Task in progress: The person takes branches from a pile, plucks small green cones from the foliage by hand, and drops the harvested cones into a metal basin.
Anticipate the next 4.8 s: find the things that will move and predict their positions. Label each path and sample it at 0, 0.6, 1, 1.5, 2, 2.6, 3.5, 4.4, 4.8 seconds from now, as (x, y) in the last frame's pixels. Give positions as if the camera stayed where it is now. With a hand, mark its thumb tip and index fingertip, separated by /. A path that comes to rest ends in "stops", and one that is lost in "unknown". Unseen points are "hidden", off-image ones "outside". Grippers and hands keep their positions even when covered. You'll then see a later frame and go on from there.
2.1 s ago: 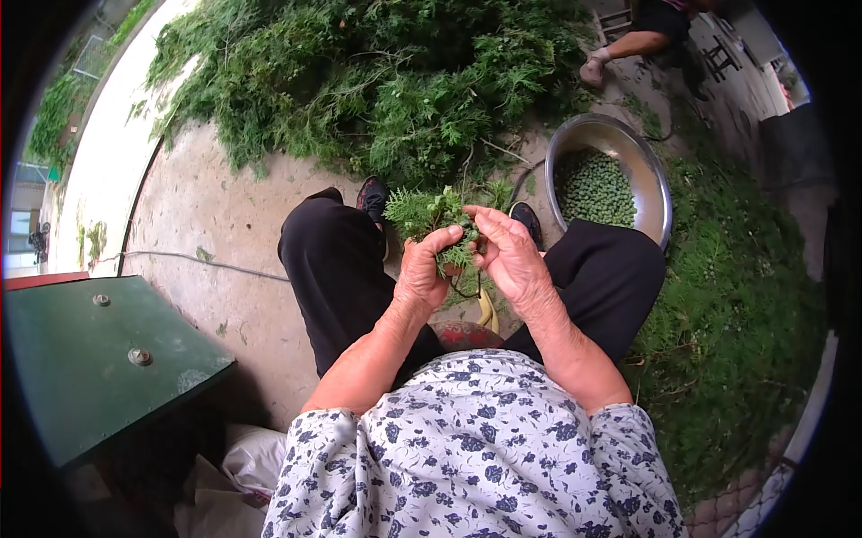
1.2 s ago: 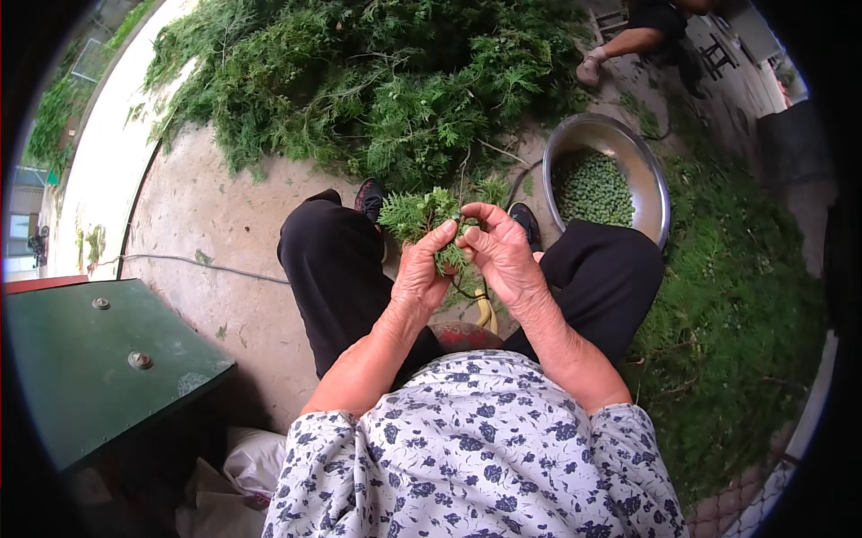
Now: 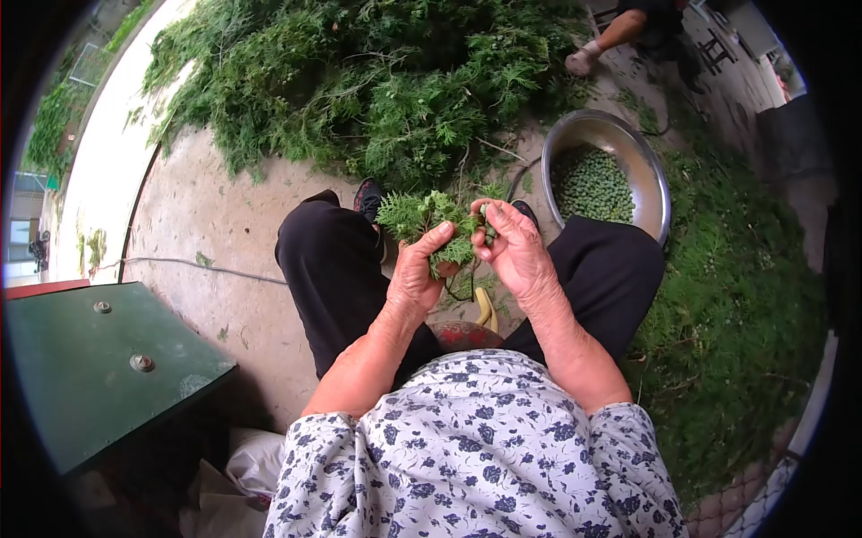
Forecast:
green cypress branch: (431, 226) (436, 225) (441, 225) (436, 227) (445, 227) (448, 229) (449, 229) (457, 234) (457, 235)
handful of small green cones: (488, 226) (636, 192) hidden hidden hidden hidden hidden hidden hidden
left hand: (446, 227)/(451, 226) (446, 225)/(446, 223) (456, 225)/(450, 218) (466, 241)/(464, 228) (469, 239)/(464, 222) (451, 232)/(449, 224) (464, 239)/(463, 233) (454, 231)/(452, 232) (456, 235)/(453, 234)
right hand: (495, 205)/(480, 206) (652, 182)/(625, 172) (573, 178)/(567, 172) (472, 226)/(470, 224) (626, 173)/(602, 162) (485, 228)/(483, 234) (476, 221)/(482, 205) (482, 238)/(481, 211) (480, 239)/(477, 216)

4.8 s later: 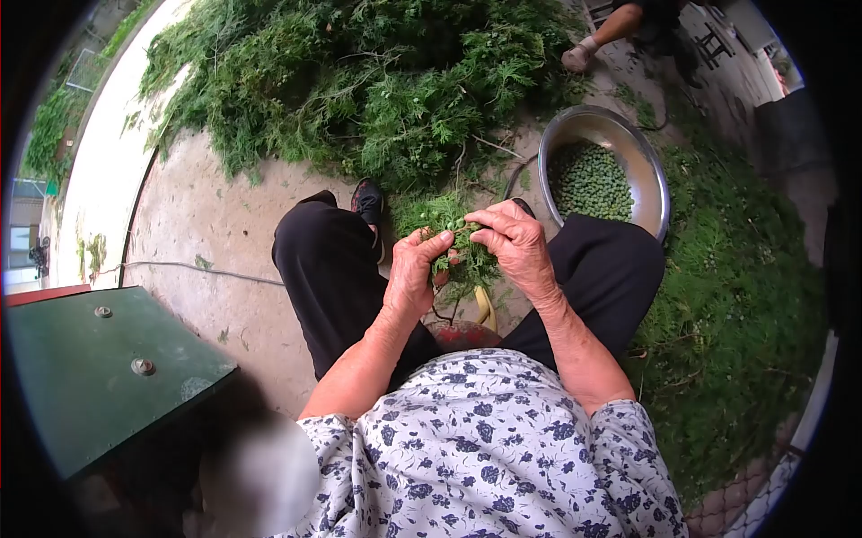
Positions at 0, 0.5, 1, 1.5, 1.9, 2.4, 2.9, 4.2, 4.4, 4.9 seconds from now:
left hand: (451, 234)/(448, 233) (444, 231)/(442, 239) (457, 240)/(457, 242) (462, 240)/(462, 239) (468, 251)/(462, 259) (464, 242)/(461, 237) (459, 242)/(460, 237) (461, 246)/(466, 239) (463, 244)/(468, 237) (459, 241)/(460, 239)
right hand: (475, 238)/(471, 215) (518, 209)/(509, 202) (533, 194)/(536, 195) (592, 170)/(591, 159) (462, 223)/(466, 212) (478, 239)/(479, 225) (518, 204)/(521, 201) (480, 246)/(467, 229) (476, 246)/(467, 233) (480, 239)/(475, 220)

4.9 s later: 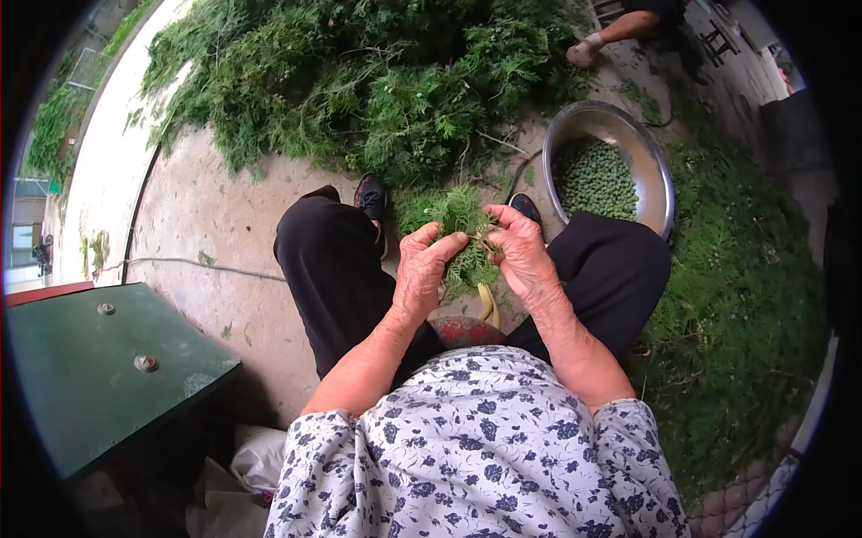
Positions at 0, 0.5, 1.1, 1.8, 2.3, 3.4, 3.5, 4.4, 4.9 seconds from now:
green cypress branch: (458, 235) (460, 234) (445, 217) (424, 198) (392, 170) (185, 91) hidden hidden hidden
left hand: (462, 237)/(463, 235) (464, 236)/(464, 228) (414, 207)/(420, 213) (370, 198)/(380, 203) (307, 178)/(315, 169) (194, 153)/(198, 151) (196, 153)/(200, 151) (267, 75)/(275, 77) (290, 71)/(299, 68)
right hand: (483, 235)/(478, 216) (521, 200)/(520, 188) (684, 182)/(681, 190) (499, 244)/(490, 238) (501, 189)/(497, 186) (229, 19)/(236, 12) (190, 8)/outside (481, 199)/(478, 202) (459, 168)/(457, 174)

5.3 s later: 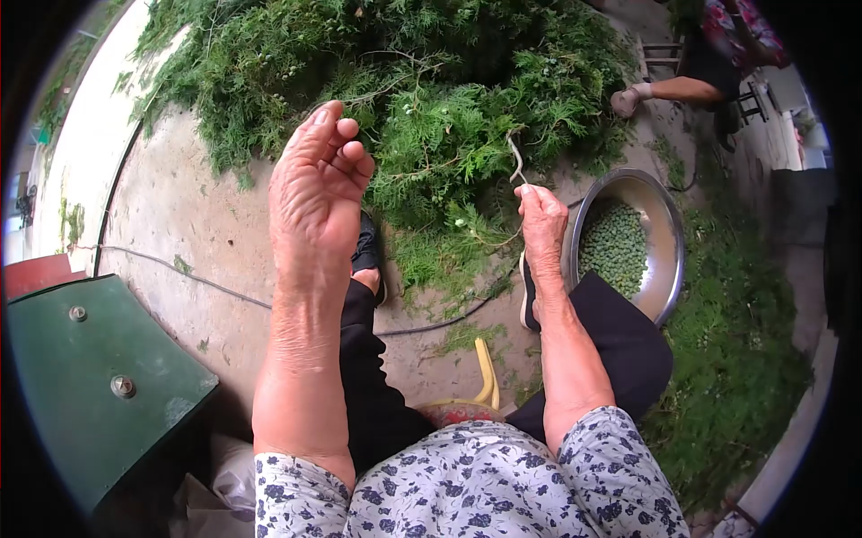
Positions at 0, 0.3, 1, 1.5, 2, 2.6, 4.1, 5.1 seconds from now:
green cypress branch: (455, 164) (474, 144) (476, 250) (549, 202) (533, 173) (556, 170) (552, 201) (511, 226)
left hand: (323, 112)/(331, 109) (316, 112)/(321, 105) (477, 122)/(485, 120) (470, 107)/(521, 128) (484, 107)/(515, 110) (549, 146)/(535, 168) (546, 143)/(542, 138) (512, 133)/(496, 109)
right hand: (525, 187)/(518, 190) (599, 107)/(587, 110) (526, 209)/(524, 206) (507, 247)/(508, 242) (489, 262)/(491, 258) (596, 134)/(597, 117) (619, 142)/(609, 137) (578, 126)/(548, 141)

